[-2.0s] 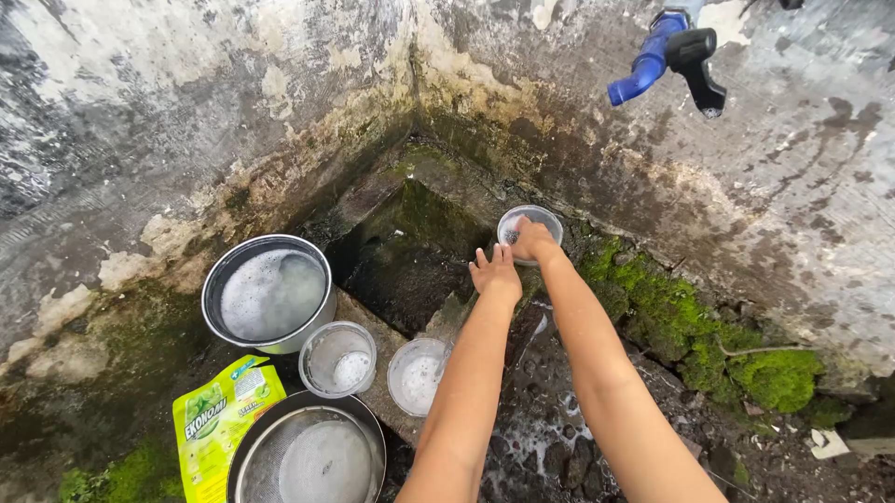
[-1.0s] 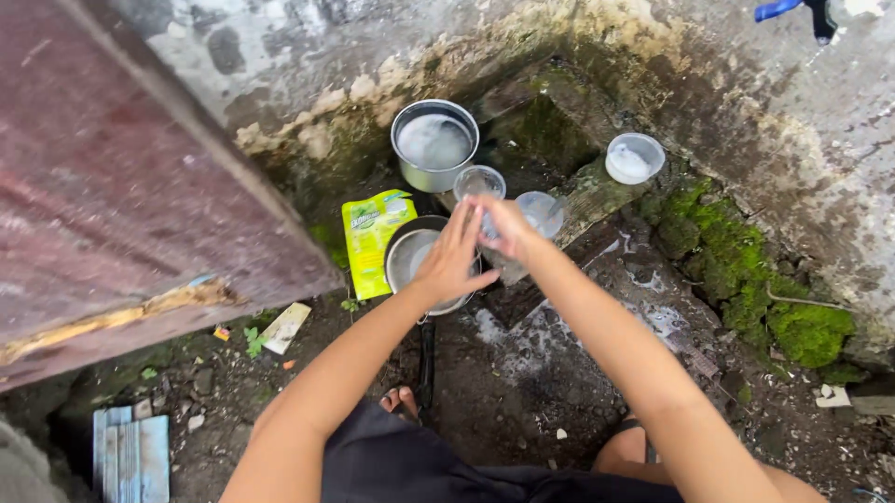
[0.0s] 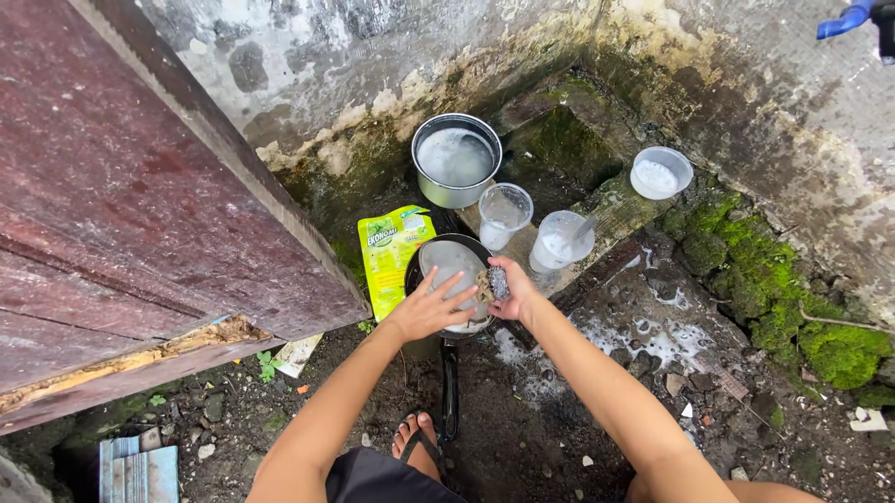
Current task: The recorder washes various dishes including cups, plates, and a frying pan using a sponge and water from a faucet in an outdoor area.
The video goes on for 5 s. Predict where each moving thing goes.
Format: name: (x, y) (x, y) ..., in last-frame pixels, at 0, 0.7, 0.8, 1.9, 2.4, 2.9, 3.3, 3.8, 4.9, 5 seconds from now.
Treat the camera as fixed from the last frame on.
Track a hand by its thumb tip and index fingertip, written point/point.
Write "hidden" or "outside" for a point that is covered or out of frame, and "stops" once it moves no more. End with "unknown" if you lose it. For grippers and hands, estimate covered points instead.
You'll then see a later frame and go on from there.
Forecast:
sponge with steel wool scourer: (494, 284) (488, 210) (482, 239) (511, 198) (538, 184) (596, 177) (611, 161) (630, 169) (578, 197) (627, 196)
metal mesh strainer: (452, 277) (528, 217) (506, 211) (544, 206) (538, 196) (586, 141) (524, 149) (520, 103) (560, 111) (591, 116)
left hand: (446, 318)/(477, 310) (471, 222)/(457, 214) (451, 215)/(438, 211) (483, 208)/(467, 200) (472, 199)/(458, 189) (522, 198)/(525, 188) (459, 149)/(477, 143) (444, 146)/(464, 134) (510, 135)/(532, 144) (524, 140)/(546, 145)
right hand: (490, 256)/(482, 270) (475, 219)/(492, 191) (476, 235)/(488, 216) (500, 217)/(504, 188) (523, 216)/(521, 192) (609, 114)/(583, 109) (577, 147)/(593, 158) (657, 129)/(642, 143) (608, 148)/(592, 157) (650, 144)/(624, 163)

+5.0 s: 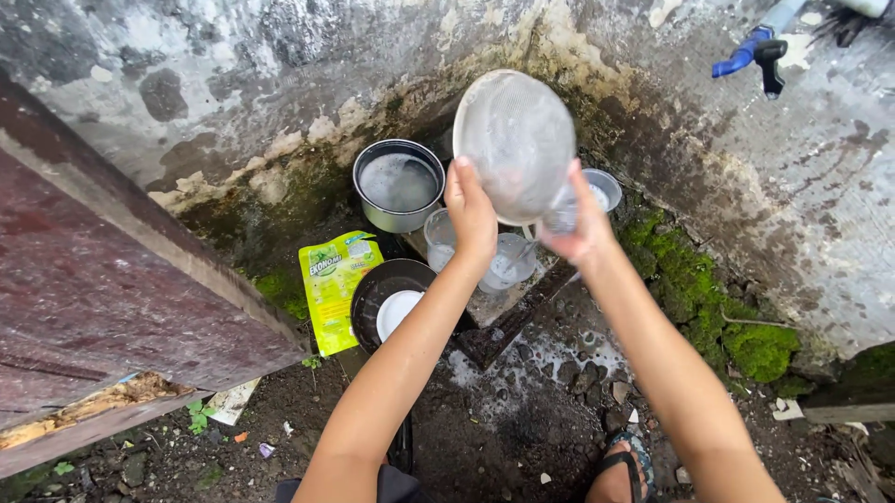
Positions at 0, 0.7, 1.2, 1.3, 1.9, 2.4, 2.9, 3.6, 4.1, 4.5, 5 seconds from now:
sponge with steel wool scourer: (561, 210) (546, 278) (550, 265) (566, 247) (543, 247) (559, 249) (561, 237) (557, 239) (555, 241) (533, 236) (540, 208)
metal mesh strainer: (513, 145) (540, 233) (545, 242) stops
metal spoon: (519, 256) hidden hidden hidden (495, 211) (508, 197) (548, 196) (533, 246) (535, 251) stops
clear plastic cup: (509, 261) (509, 261) (509, 261) (509, 261) (509, 261) (509, 261) (509, 261) (506, 262) (523, 236) (512, 186) (493, 176)
left hand: (460, 161)/(482, 165) (537, 267)/(519, 248) (526, 253)/(516, 243) (527, 248)/(517, 240) (477, 175)/(480, 181) (481, 169)/(483, 164) (536, 186)/(540, 180) (521, 287)/(502, 239) (540, 252)/(511, 205) (547, 157)/(490, 127) (520, 165)/(506, 171)
right hand: (576, 161)/(556, 178) (549, 284)/(540, 263) (537, 267)/(539, 255) (546, 246)/(549, 238) (516, 256)/(512, 244) (551, 229)/(524, 212) (582, 169)/(539, 210) (518, 263)/(536, 258) (539, 260)/(532, 229) (509, 213)/(504, 211) (531, 171)/(526, 194)

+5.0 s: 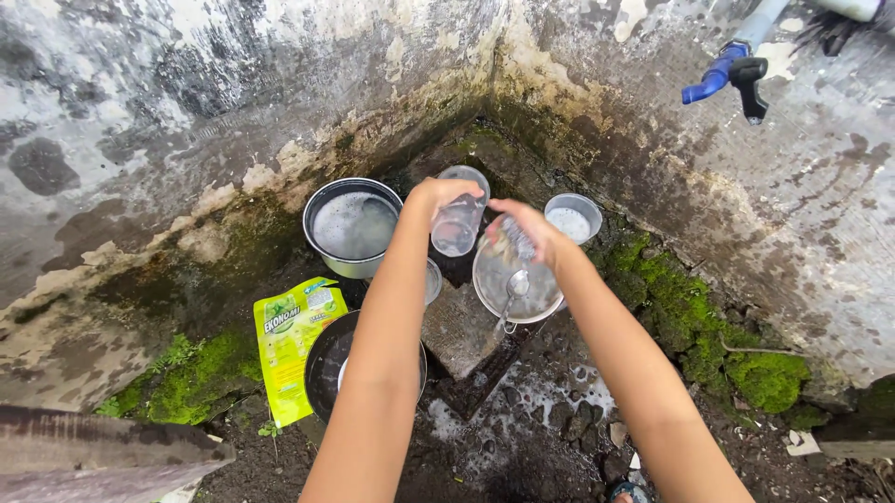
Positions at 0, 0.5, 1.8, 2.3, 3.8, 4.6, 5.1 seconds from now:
sponge with steel wool scourer: (512, 238) (541, 193) (602, 190) (499, 243) (562, 224) (567, 281) (550, 292)
clear plastic cup: (457, 210) (476, 230) (503, 233) (497, 255) (488, 246) (516, 274) (505, 298)
left hand: (485, 196)/(473, 200) (466, 200)/(474, 189) (499, 261)/(475, 203) (497, 266)/(483, 207) (476, 204)/(483, 204) (516, 294)/(500, 285) (514, 339)/(497, 296)
right hand: (499, 200)/(496, 223) (519, 176)/(515, 191) (638, 166)/(616, 178) (502, 232)/(492, 235) (513, 212)/(528, 195) (552, 258)/(550, 262) (521, 284)/(533, 289)

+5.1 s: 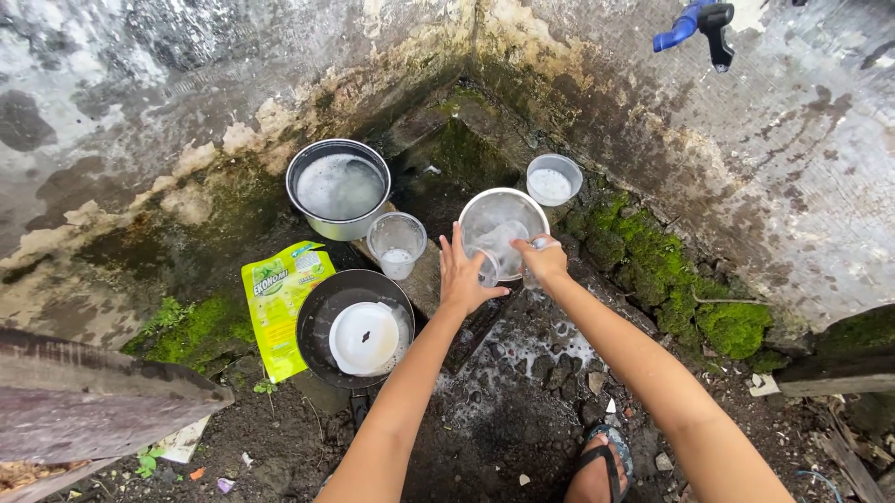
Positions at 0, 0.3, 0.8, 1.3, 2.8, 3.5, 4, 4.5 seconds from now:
sponge with steel wool scourer: (540, 249) (543, 245) (547, 247) (511, 231) (493, 168) (526, 112) (520, 127) (513, 145)
clear plastic cup: (495, 253) (498, 258) (502, 255) (462, 221) (447, 264) stops
clear plastic cup: (396, 245) (396, 245) (396, 245) (396, 245) (416, 107) (467, 155) (487, 118) (448, 183)
left hand: (505, 294)/(488, 253) (506, 295)/(485, 258) (510, 284)/(495, 258) (464, 228)/(476, 225) (376, 106)/(385, 115) (430, 109)/(434, 140) (459, 127)/(459, 143) (470, 217)/(464, 208)
right hand: (512, 241)/(523, 247) (517, 239)/(524, 247) (519, 237)/(526, 242) (502, 196)/(496, 209) (504, 128)/(499, 128) (504, 107)/(503, 111) (484, 142)/(472, 147) (481, 140)/(496, 137)

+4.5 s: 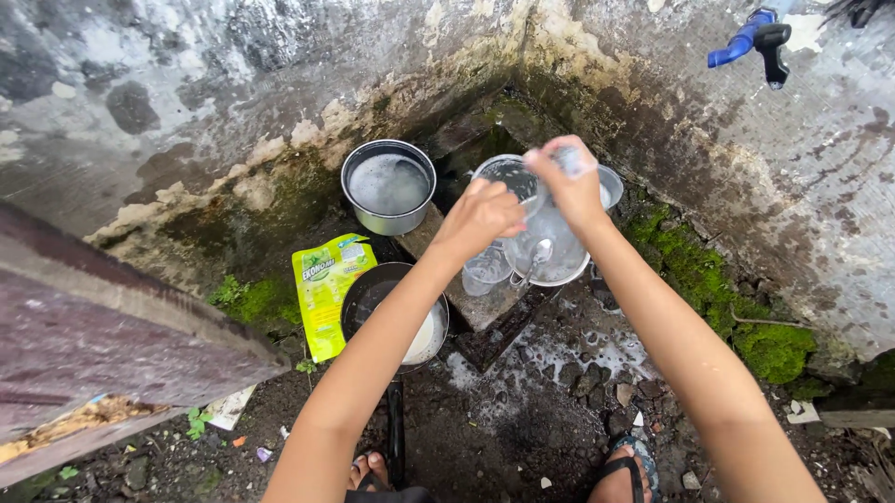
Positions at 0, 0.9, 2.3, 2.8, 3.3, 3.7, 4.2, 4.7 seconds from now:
sponge with steel wool scourer: (568, 159) (558, 202) (448, 173) (613, 213) (624, 149) (568, 217) (604, 263) (547, 262)
clear plastic cup: (506, 191) (488, 255) (479, 261) stops
round white plastic lid: (421, 335) (421, 335) (451, 178) (597, 152) (600, 189) (572, 181) (573, 249) (535, 257)
left hand: (520, 225)/(515, 216) (488, 286)/(466, 221) (443, 180)/(458, 185) (571, 133)/(576, 135) (592, 211)/(603, 158) (545, 165)/(570, 174) (562, 241)/(535, 212) (437, 349)/(413, 325)
right hand: (537, 153)/(551, 151) (524, 209)/(556, 200) (439, 185)/(441, 153) (672, 118)/(615, 114) (624, 127)/(614, 128) (548, 212)/(560, 202) (579, 248)/(581, 253) (530, 276)/(540, 255)

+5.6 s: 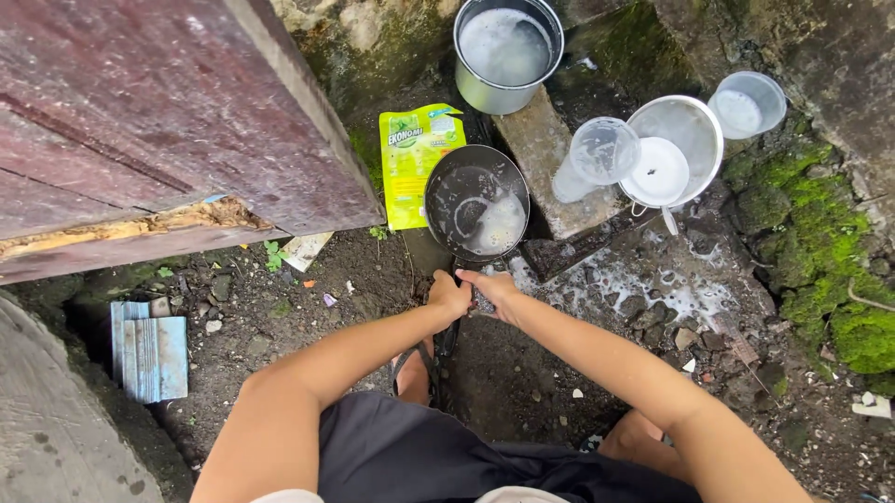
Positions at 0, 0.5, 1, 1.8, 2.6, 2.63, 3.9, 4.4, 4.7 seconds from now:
sponge with steel wool scourer: (482, 299) (611, 305) (557, 220) outside (666, 8) (679, 15) (738, 88) outside (811, 48)
black frying pan: (477, 201) (489, 202) (545, 81) outside outside outside outside outside outside
left hand: (469, 276)/(448, 282) (478, 273)/(448, 272) (536, 191)/(533, 220) (622, 18)/(586, 21) (627, 66)/(606, 69) (625, 68)/(604, 69) (685, 72)/(662, 82) (673, 117)/(669, 79) (702, 98)/(681, 75)
right hand: (457, 272)/(466, 285) (597, 274)/(598, 289) (534, 167)/(527, 195) outside (678, 23)/outside (705, 13)/outside outside/(762, 26) outside (861, 6)/outside

